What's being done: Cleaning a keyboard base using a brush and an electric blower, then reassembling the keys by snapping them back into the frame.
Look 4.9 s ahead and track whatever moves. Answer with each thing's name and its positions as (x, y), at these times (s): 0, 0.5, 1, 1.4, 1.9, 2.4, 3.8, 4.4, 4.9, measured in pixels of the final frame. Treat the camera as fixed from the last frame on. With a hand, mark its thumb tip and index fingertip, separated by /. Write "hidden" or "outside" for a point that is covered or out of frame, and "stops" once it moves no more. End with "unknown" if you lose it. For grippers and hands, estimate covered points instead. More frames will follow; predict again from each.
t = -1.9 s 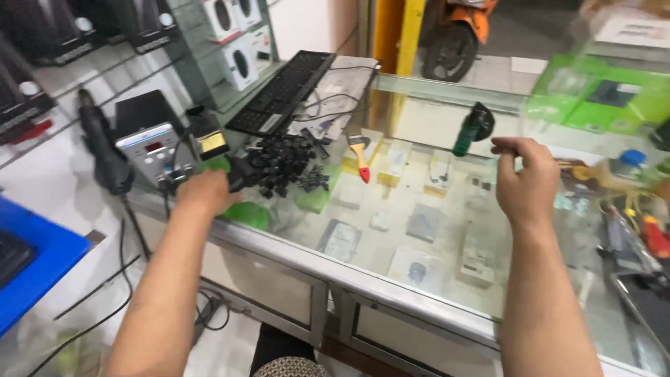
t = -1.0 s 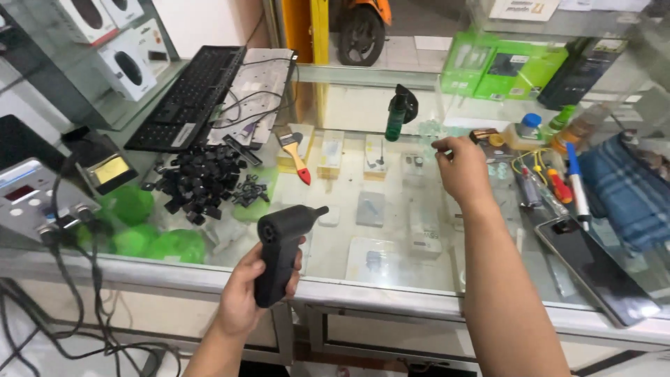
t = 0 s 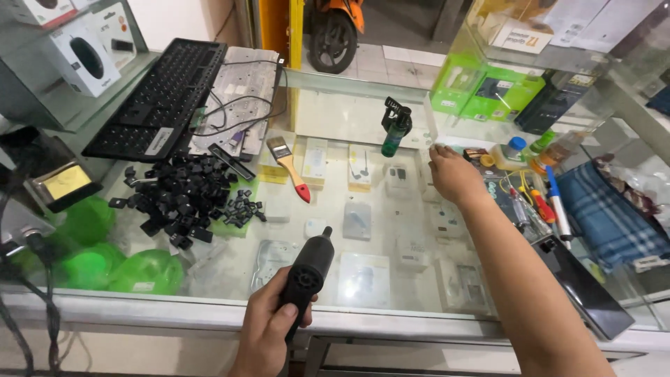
black handheld electric blower: (305, 280) (306, 282) (307, 286) (310, 287) (311, 286) (315, 285) (318, 289) (318, 284) (319, 289)
bunch of mint-green rubber key domes: hidden hidden hidden (469, 181) (465, 186) (490, 187) stops
left hand: (294, 300)/(314, 283) (292, 305)/(312, 274) (290, 311)/(315, 278) (294, 311)/(313, 276) (296, 310)/(314, 273) (299, 310)/(316, 272) (304, 312)/(319, 276) (306, 315)/(327, 281) (313, 312)/(327, 294)
right hand: (433, 163)/(432, 146) (423, 143)/(420, 149) (424, 145)/(423, 146) (458, 159)/(456, 160) (451, 172)/(448, 172) (447, 188)/(440, 185) (461, 220)/(449, 215) (469, 177)/(464, 173) (378, 131)/(402, 111)

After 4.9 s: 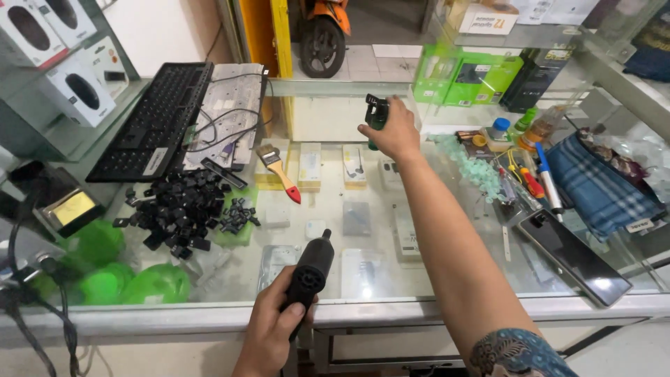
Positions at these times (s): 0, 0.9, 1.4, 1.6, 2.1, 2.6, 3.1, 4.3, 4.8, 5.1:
black handheld electric blower: (309, 280) (304, 289) (320, 283) (318, 275) (338, 313) (356, 352) (383, 351) (441, 344) (372, 297) (314, 240)
dark green spray bottle: (377, 126) (648, 234) (643, 247) hidden hidden hidden (624, 243) stops
left hand: (302, 300)/(318, 284) (294, 313)/(314, 280) (311, 309)/(318, 271) (314, 313)/(319, 263) (330, 339)/(333, 308) outside/(349, 326) outside/(371, 330) (451, 374)/(426, 326) (364, 323)/(368, 282) (318, 234)/(322, 246)
right hand: (361, 128)/(383, 106) (615, 229)/(655, 222) (605, 244)/(640, 243) (560, 242)/(581, 238) (492, 265)/(502, 243) (478, 260)/(475, 248) (477, 257)/(471, 248) stops

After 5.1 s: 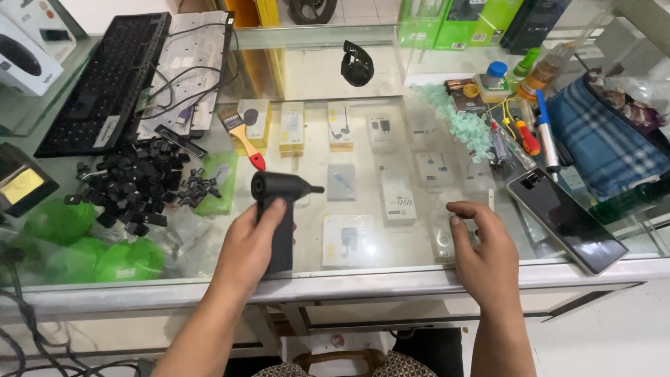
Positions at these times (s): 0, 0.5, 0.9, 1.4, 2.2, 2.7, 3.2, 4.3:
black handheld electric blower: (278, 209) (299, 171) (311, 153) (322, 167) (300, 241) (318, 294) (318, 284) (306, 154)
left hand: (281, 203)/(289, 215) (299, 157)/(272, 157) (309, 141)/(287, 144) (323, 152)/(301, 154) (317, 259)/(299, 221) (307, 317)/(325, 260) (318, 314)/(312, 257) (312, 179)/(305, 144)
right hand: (458, 220)/(449, 210) (459, 219)/(452, 210) (458, 217)/(452, 209) (459, 217)/(452, 207) (474, 217)/(463, 210) (528, 254)/(545, 232) (475, 208)/(493, 185) (383, 125)/(384, 121)

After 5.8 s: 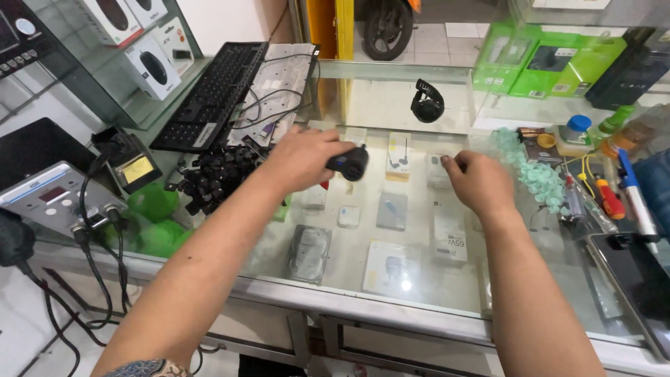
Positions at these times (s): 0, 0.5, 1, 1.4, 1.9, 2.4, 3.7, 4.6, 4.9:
black handheld electric blower: (345, 162) (306, 194) (289, 321) (409, 289) (388, 243) (378, 226) (354, 231) (377, 244) (378, 244)
left hand: (332, 171)/(352, 147) (289, 210)/(309, 181) (266, 332)/(292, 287) (380, 292)/(408, 258) (367, 254)/(386, 220) (366, 248)/(382, 211) (336, 251)/(354, 216) (362, 264)/(373, 237) (362, 264)/(373, 239)
right hand: (447, 160)/(454, 169) (454, 163)/(464, 154) (423, 166)/(433, 153) (414, 171)/(422, 155) (409, 179)/(408, 159) (406, 173)/(402, 163) (473, 161)/(477, 149) (466, 164)/(471, 154) (465, 165)/(470, 155)

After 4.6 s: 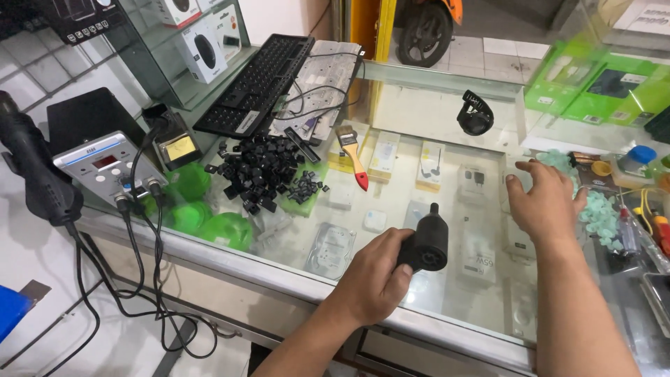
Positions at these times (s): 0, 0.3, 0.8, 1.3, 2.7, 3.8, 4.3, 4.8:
black handheld electric blower: (423, 246) (424, 246) (404, 234) (196, 217) hidden hidden (196, 189) (196, 189)
black keyboard frame without keycaps: (256, 85) (256, 85) (256, 85) (256, 85) (256, 85) (262, 69) (230, 32) (411, 133)
left hand: (407, 264)/(416, 238) (407, 264)/(416, 241) (404, 262)/(409, 231) (210, 237)/(185, 212) (205, 149)/(193, 133) (219, 71)/(203, 90) outside/(157, 20) (364, 227)/(375, 233)
right hand: (513, 178)/(517, 168) (511, 179)/(516, 169) (510, 181)/(515, 170) (500, 174)/(505, 164) (501, 188)/(499, 172) (495, 181)/(493, 166) (493, 177)/(489, 162) (478, 276)/(482, 235)

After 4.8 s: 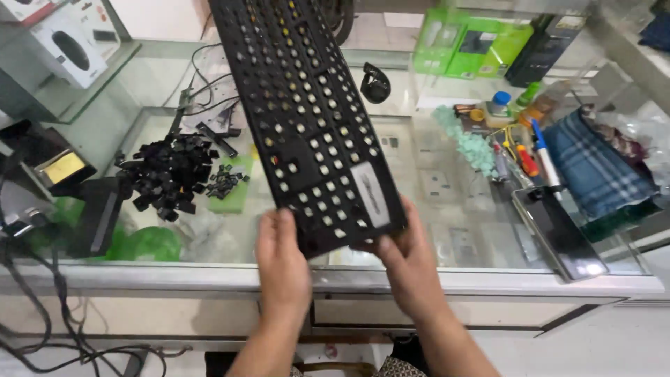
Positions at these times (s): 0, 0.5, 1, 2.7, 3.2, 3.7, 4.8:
black keyboard frame without keycaps: (304, 110) (379, 174) (365, 214) (364, 222) stops
small black keycap: hidden hidden hidden (158, 179) (155, 176) (248, 193) (227, 186)
left hand: (281, 210)/(294, 214) (331, 261)/(311, 225) (194, 229)/(187, 198) (166, 182)/(151, 171) (155, 179)/(155, 167) (238, 201)/(238, 190) (238, 235)/(240, 228)
right hand: (387, 229)/(389, 193) (524, 240)/(502, 229) (534, 201)/(514, 211) unknown

